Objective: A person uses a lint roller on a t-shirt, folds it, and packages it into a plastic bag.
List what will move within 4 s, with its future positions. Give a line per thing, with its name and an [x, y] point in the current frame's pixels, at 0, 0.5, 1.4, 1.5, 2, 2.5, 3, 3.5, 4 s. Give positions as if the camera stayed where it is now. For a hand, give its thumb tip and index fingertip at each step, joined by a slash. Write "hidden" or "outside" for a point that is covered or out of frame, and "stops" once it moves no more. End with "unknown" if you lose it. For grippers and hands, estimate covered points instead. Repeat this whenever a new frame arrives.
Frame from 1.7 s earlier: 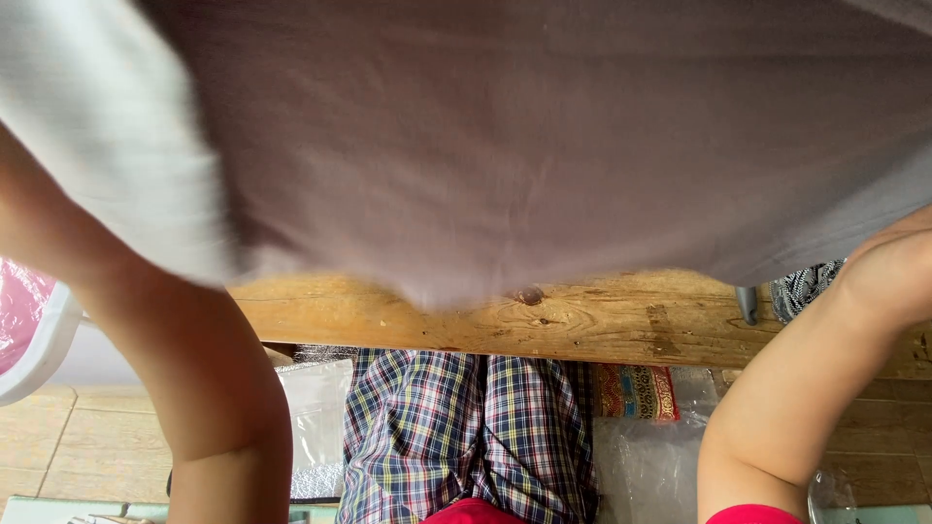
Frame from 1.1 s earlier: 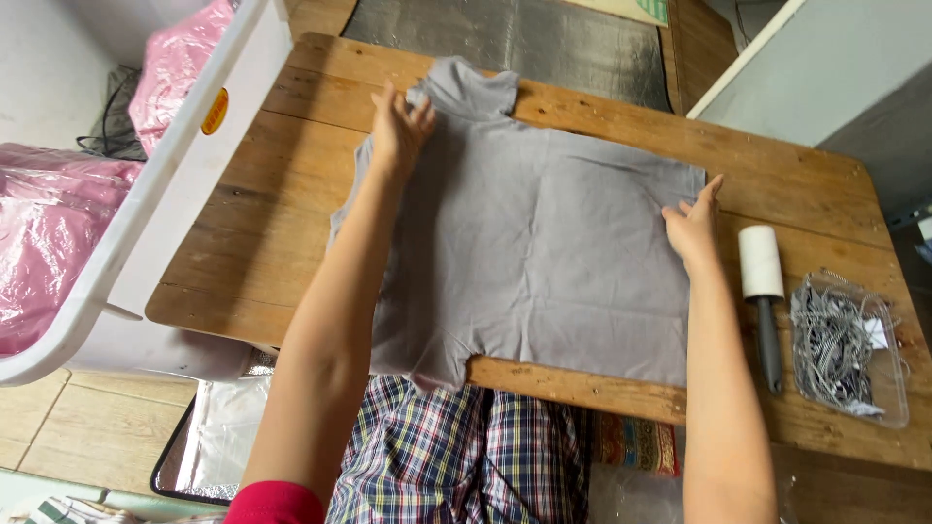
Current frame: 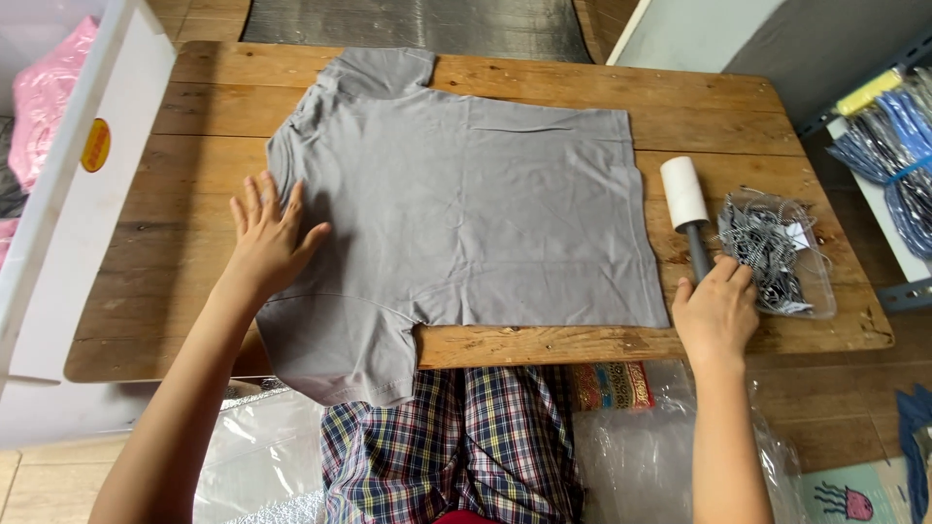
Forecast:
lint roller with gray handle: [692, 224] [528, 301] [640, 251] [642, 251] [639, 254] [637, 257] [637, 258] [634, 255] [615, 263]
left hand: [329, 230]/[299, 185] [346, 298]/[316, 246] [525, 337]/[542, 302] [525, 336]/[542, 305] [527, 340]/[534, 312] [506, 334]/[513, 310] [502, 301]/[516, 289] [505, 293]/[501, 284] [161, 421]/[160, 422]
right hand: [682, 282]/[719, 265] [558, 366]/[559, 324] [639, 313]/[652, 278] [639, 312]/[654, 279] [632, 311]/[644, 279] [633, 313]/[643, 281] [634, 313]/[645, 280] [634, 312]/[646, 280] [629, 320]/[638, 287]

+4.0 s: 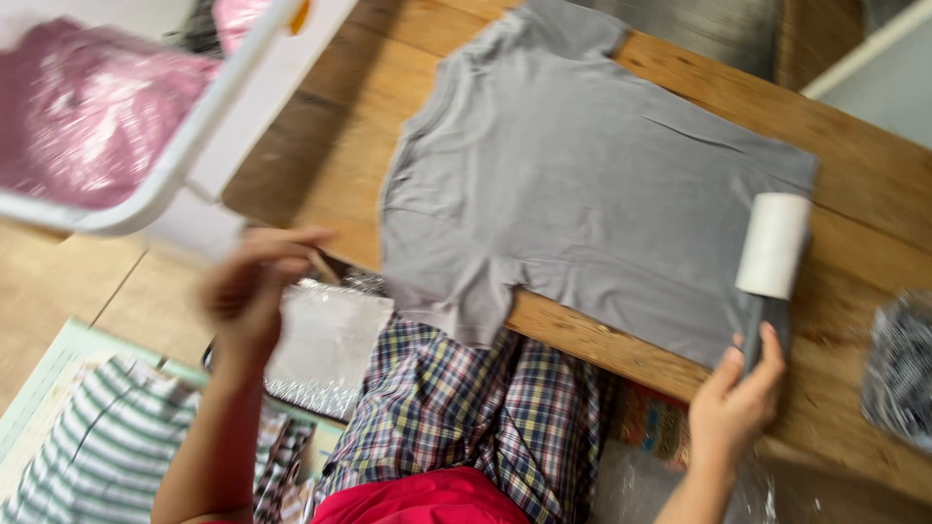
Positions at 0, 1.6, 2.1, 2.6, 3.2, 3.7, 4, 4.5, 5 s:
lint roller with gray handle: [763, 291] [729, 307] [781, 345] [669, 274] [731, 202] [882, 203] [645, 170] [565, 106] [623, 33]
right hand: [736, 358]/[764, 329] [708, 384]/[740, 356] [755, 412]/[774, 380] [674, 344]/[680, 308] [741, 270]/[749, 232] [845, 251]/[866, 223] [685, 215]/[678, 185] [615, 139]/[600, 109] [658, 93]/[656, 53]

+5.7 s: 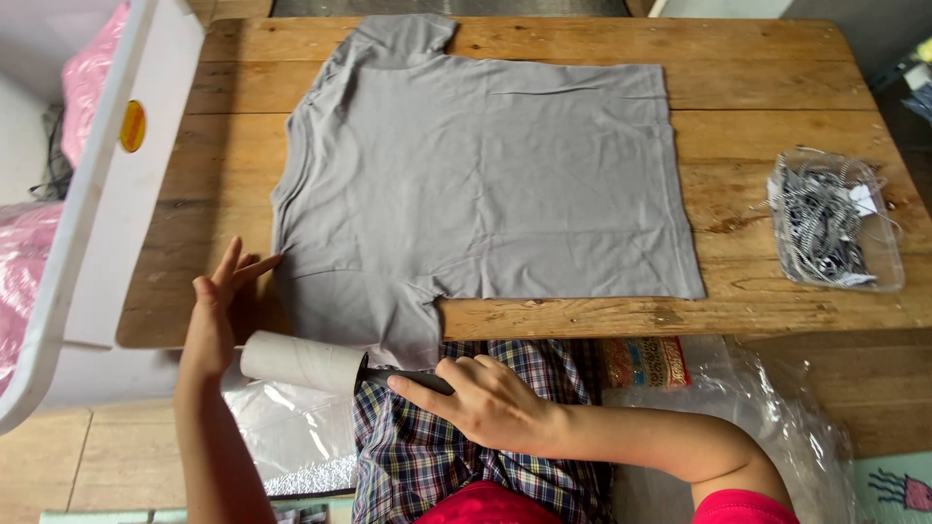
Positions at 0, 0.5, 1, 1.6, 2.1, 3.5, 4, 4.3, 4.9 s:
gray t-shirt: [473, 180] [473, 180] [473, 180] [473, 180] [473, 180] [473, 180] [473, 180] [473, 180] [452, 165]
lint roller with gray handle: [355, 371] [375, 285] [320, 263] [390, 199] [446, 81] [746, 252] [735, 252] stops
left hand: [195, 280]/[241, 236] [210, 279]/[239, 239] [211, 282]/[229, 241] [376, 250]/[327, 186] [429, 279]/[405, 232] [420, 291]/[391, 239] [272, 380]/[235, 378] [321, 371]/[321, 351] [256, 128]/[254, 112]
right hand: [436, 378]/[394, 368] [426, 326]/[406, 296] [376, 310]/[348, 272] [428, 249]/[405, 212] [475, 130]/[465, 97] [743, 318]/[759, 280] [668, 311]/[663, 291] [673, 304]/[670, 294] [676, 184]/[676, 169]

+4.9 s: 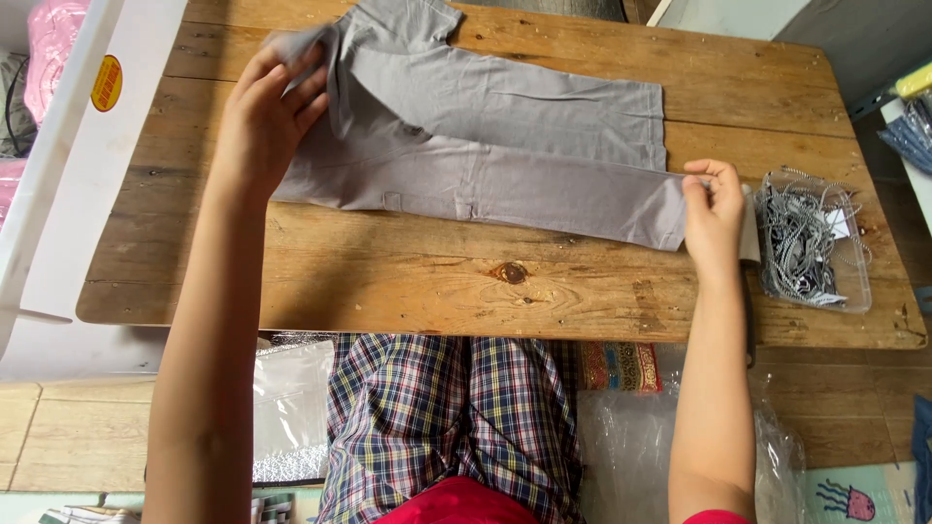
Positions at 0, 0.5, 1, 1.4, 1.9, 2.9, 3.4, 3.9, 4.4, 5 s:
gray t-shirt: [466, 146] [464, 145] [462, 141] [465, 142] [469, 146] [471, 201] [479, 210] [474, 220] [471, 203] [471, 216]
left hand: [273, 83]/[271, 66] [271, 168]/[251, 146] [259, 172]/[256, 157] [262, 192]/[258, 173] [269, 190]/[259, 173] [364, 232]/[332, 180] [403, 56]/[385, 23] [388, 50]/[388, 35] [325, 86]/[332, 76] [320, 117]/[324, 98]
right hand: [685, 185]/[687, 170] [654, 223]/[684, 186] [635, 246]/[640, 220] [643, 244]/[639, 224] [650, 239]/[630, 229] [594, 286]/[605, 236] [648, 157]/[639, 136] [649, 148]/[642, 135] [677, 190]/[668, 178] [649, 212]/[652, 192]

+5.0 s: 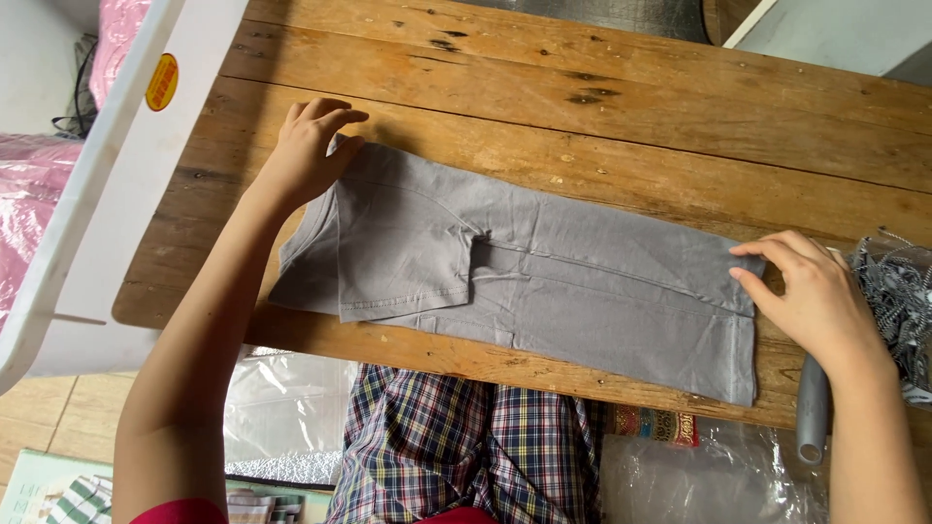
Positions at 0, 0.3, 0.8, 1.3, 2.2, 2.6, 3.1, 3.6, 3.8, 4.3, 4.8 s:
left hand: [355, 142]/[362, 119] [366, 137]/[369, 134] [357, 150]/[367, 138] [350, 155]/[363, 135] [339, 124]/[344, 123] [420, 147]/[428, 116] [482, 213]/[487, 153] [431, 175]/[412, 111] [484, 229]/[465, 150] [574, 303]/[557, 207] [583, 317]/[573, 237]
right hand: [735, 278]/[741, 253] [735, 265]/[738, 243] [730, 243]/[728, 231] [737, 248]/[739, 239] [758, 244]/[757, 232] [662, 217]/[647, 175] [543, 238]/[542, 188] [671, 230]/[716, 189] [661, 271]/[704, 226] [739, 289]/[777, 298] [741, 279]/[774, 295]

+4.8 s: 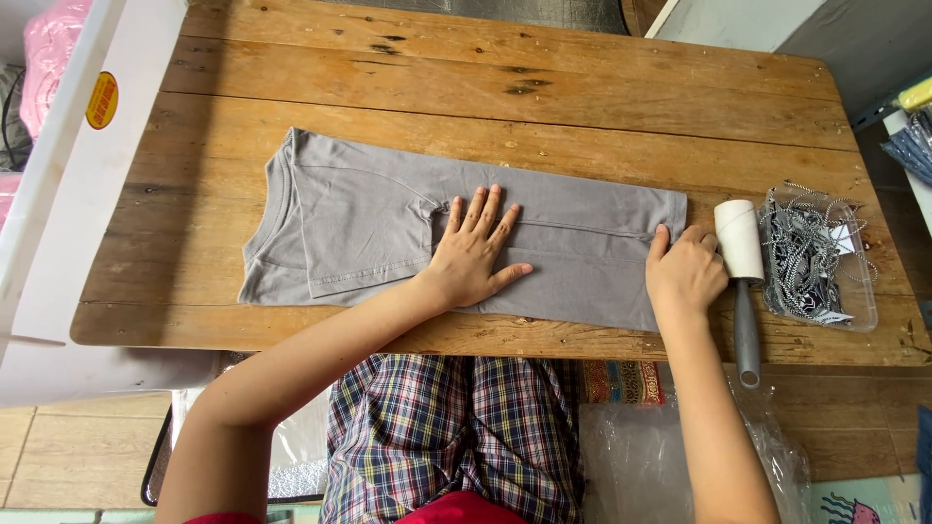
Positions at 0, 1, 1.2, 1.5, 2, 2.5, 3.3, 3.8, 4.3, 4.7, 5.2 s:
gray t-shirt: [473, 237] [387, 205] [375, 207] [373, 215] [376, 220] [376, 220] [392, 215] [493, 203] stops
lint roller with gray handle: [743, 277] [743, 277] [743, 277] [743, 277] [743, 277] [743, 277] [743, 277] [743, 277] [607, 222] [462, 218] [476, 193]
left hand: [532, 271]/[516, 205] [329, 146]/[395, 136] [297, 162]/[360, 149] [238, 147]/[302, 140] [355, 165]/[326, 114] [374, 181]/[335, 140] [381, 182]/[340, 144] [453, 227]/[432, 174] [440, 222]/[427, 174] [415, 220]/[410, 156] [409, 201]/[388, 138]
right hand: [660, 232]/[688, 243] [475, 153]/[466, 121] [448, 192]/[456, 153] [433, 208]/[455, 167] [424, 193]/[440, 145] [406, 203]/[425, 160] [472, 166]/[489, 123] [706, 279]/[753, 273] [600, 273]/[616, 247] [464, 270]/[463, 247] [476, 243]/[476, 221]

